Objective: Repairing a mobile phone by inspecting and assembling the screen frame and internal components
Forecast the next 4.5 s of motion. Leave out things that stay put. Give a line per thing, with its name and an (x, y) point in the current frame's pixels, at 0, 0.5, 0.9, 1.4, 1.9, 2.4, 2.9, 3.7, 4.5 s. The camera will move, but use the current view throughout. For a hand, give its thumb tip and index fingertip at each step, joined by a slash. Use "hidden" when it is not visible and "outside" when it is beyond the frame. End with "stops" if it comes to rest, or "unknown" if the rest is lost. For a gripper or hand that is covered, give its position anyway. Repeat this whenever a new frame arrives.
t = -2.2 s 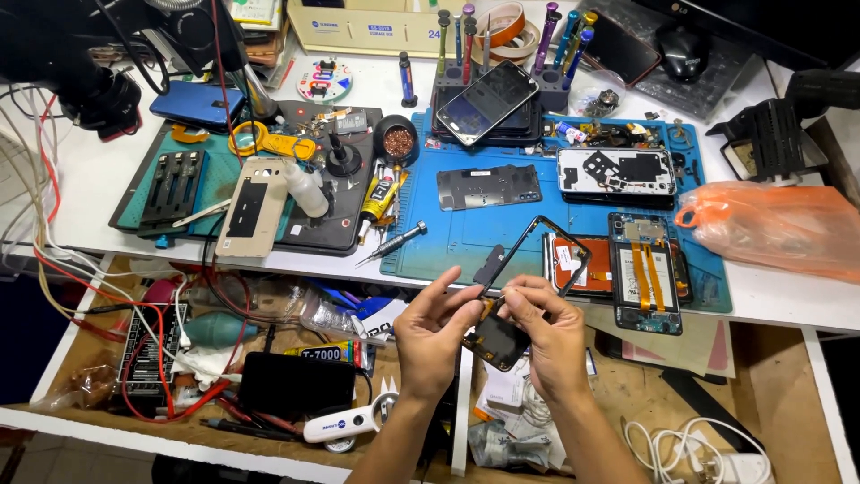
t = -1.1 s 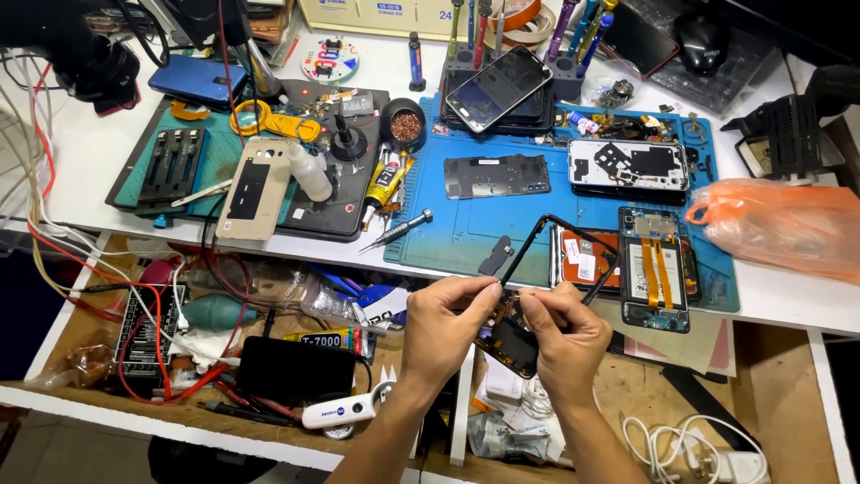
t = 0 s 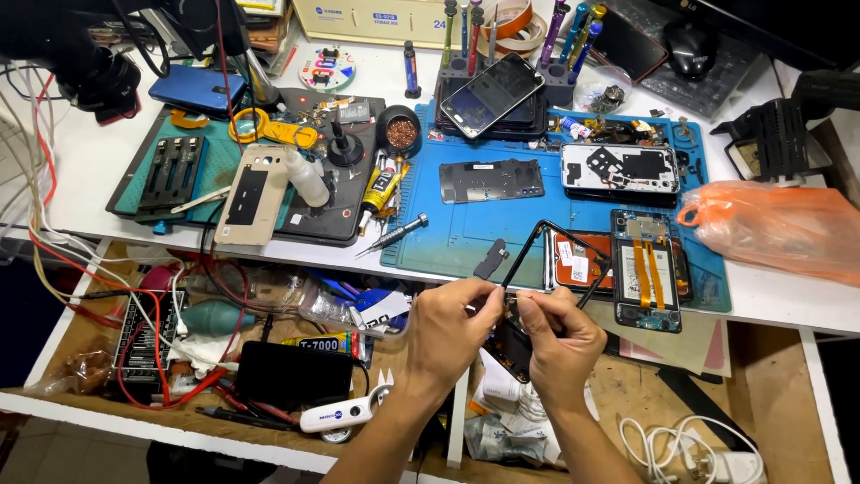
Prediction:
black phone mid-frame: (542, 301) (540, 300) (542, 299) (545, 297) (547, 296) (548, 296) (535, 283) (545, 289) (544, 290)
left hand: (499, 290)/(500, 293) (498, 293)/(502, 295) (500, 295)/(502, 292) (502, 287)/(505, 289) (500, 281)/(502, 301) (497, 305)/(506, 303) (487, 304)/(494, 290) (482, 299)/(496, 287) (482, 297)/(496, 285)
right hand: (521, 301)/(524, 293) (527, 304)/(525, 296) (527, 305)/(526, 297) (533, 309)/(530, 300) (545, 306)/(539, 299) (555, 299)/(550, 296) (529, 306)/(523, 300) stops

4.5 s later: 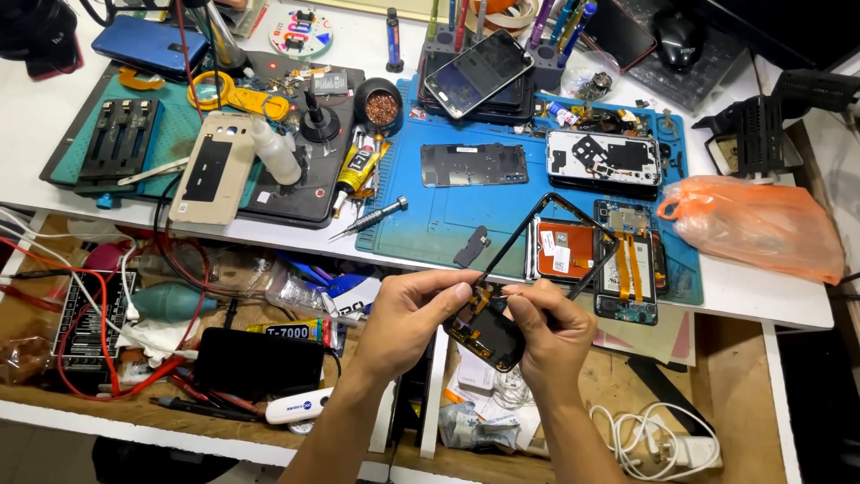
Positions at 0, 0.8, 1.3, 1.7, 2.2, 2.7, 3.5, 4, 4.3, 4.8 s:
black phone mid-frame: (531, 281) (530, 282) (531, 283) (531, 283) (531, 284) (528, 285) (498, 267) (494, 295) (480, 319) (479, 324)
left hand: (467, 288)/(481, 275) (468, 288)/(482, 277) (469, 289)/(482, 278) (468, 289)/(484, 278) (469, 286)/(483, 274) (476, 280)/(485, 282) (452, 263)/(457, 262) (464, 287)/(463, 297) (446, 332)/(457, 321) (441, 346)/(456, 329)
right hand: (511, 301)/(512, 292) (512, 301)/(513, 291) (512, 300)/(512, 291) (512, 301)/(513, 291) (507, 300)/(509, 291) (505, 300)/(507, 289) (507, 289)/(508, 284) (483, 308)/(488, 310) (477, 331)/(487, 334) (478, 334)/(488, 338)

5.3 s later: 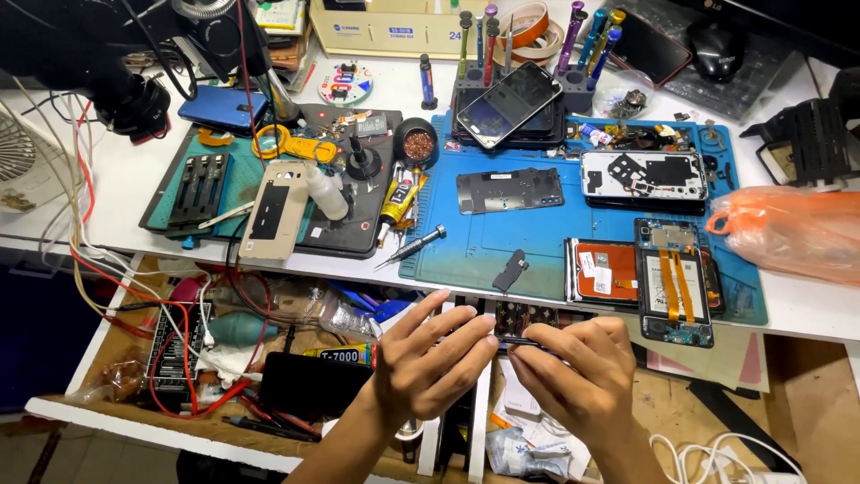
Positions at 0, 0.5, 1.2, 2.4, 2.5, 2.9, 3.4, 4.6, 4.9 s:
black phone mid-frame: (515, 340) (513, 343) (511, 340) (564, 309) (585, 330) (625, 368) (622, 374) (644, 452) (647, 460)
left hand: (478, 362)/(494, 344) (485, 345)/(487, 337) (483, 331)/(484, 332) (525, 296)/(528, 298) (543, 309)/(546, 310) (576, 340)/(576, 349) (567, 343)/(571, 348) (613, 443)/(618, 450) (613, 454)/(624, 458)
right hand: (514, 349)/(524, 356) (517, 350)/(525, 356) (516, 353)/(519, 349) (632, 329)/(632, 340) (641, 321)/(641, 332) (660, 301)/(664, 292) (660, 300)/(662, 298) outside outside

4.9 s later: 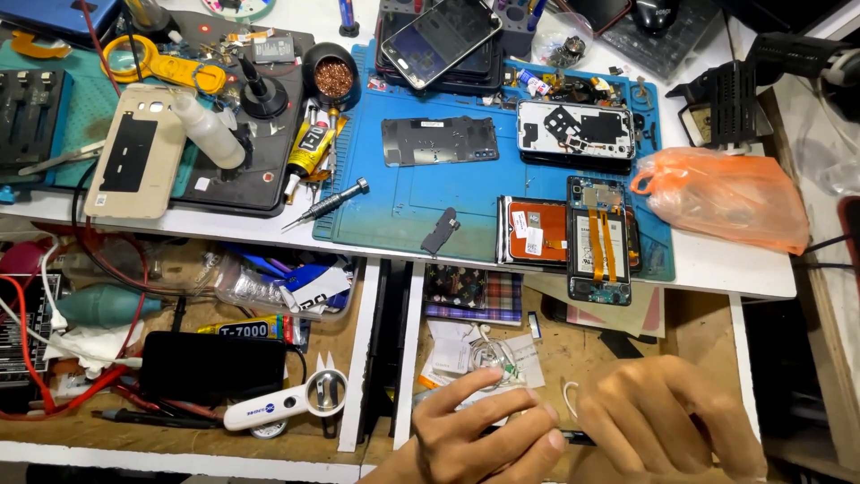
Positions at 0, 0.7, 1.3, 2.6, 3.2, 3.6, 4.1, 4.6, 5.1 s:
black phone mid-frame: (575, 437) (578, 392) (501, 368) (521, 304) (501, 305) (499, 309) (502, 313) (503, 319) (505, 323)
left hand: (542, 436)/(554, 439) (542, 397)/(503, 362) (498, 287)/(500, 284) (450, 310)/(454, 321) (449, 304)/(447, 303) (444, 300)/(443, 306) (445, 302)/(442, 310) (446, 306)/(439, 313) (444, 312)/(447, 306)
right hand: (736, 473)/outside (684, 325)/(689, 329) (524, 261)/(507, 262) (565, 323)/(494, 214) (534, 316)/(475, 243) (527, 331)/(470, 248) (530, 337)/(472, 251) (532, 361)/(472, 256) (548, 354)/(472, 260)

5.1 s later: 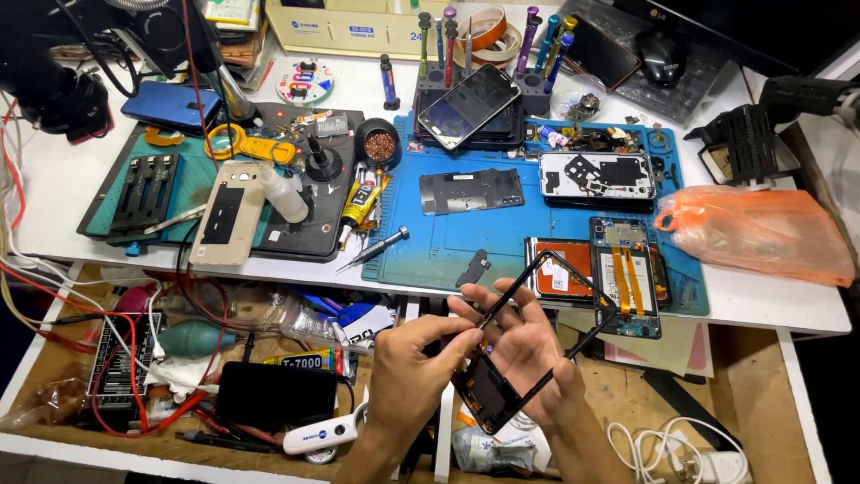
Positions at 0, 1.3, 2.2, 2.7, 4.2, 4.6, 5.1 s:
black phone mid-frame: (529, 342) (537, 346) (499, 333) (521, 326) (483, 256) (508, 271) (494, 271)
left hand: (476, 333)/(479, 329) (487, 345)/(476, 351) (474, 352)/(462, 355) (472, 338)/(467, 336) (470, 304)/(477, 305) (493, 317)/(495, 333) (471, 331)/(467, 322)
right hand: (563, 363)/(499, 288) (555, 371)/(520, 302) (566, 336)/(608, 325) (538, 327)/(552, 264) (481, 335)/(480, 296) (505, 322)/(506, 308) (502, 317)/(497, 308)

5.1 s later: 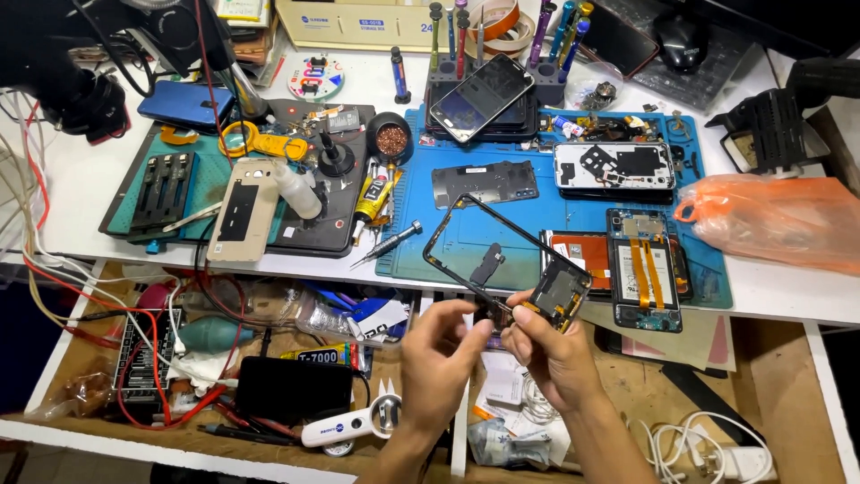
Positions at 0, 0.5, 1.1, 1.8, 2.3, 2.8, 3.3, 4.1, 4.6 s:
black phone mid-frame: (507, 265) (501, 273) (459, 237) (462, 257) (459, 259) (457, 260) (455, 264) (445, 276) (450, 267)
left hand: (484, 327)/(480, 317) (490, 300)/(497, 311) (456, 262)/(466, 268) (465, 278)/(466, 277) (464, 280)/(467, 275) (464, 283)/(468, 278) (466, 287)/(471, 284) (466, 296)/(468, 299) (459, 294)/(465, 284)
right hand: (515, 312)/(510, 303) (527, 308)/(514, 284) (508, 265)/(499, 276) (514, 290)/(506, 296) (513, 293)/(508, 296) (514, 293)/(504, 299) (507, 298)/(501, 301) (494, 306)/(489, 305) (504, 297)/(495, 303)

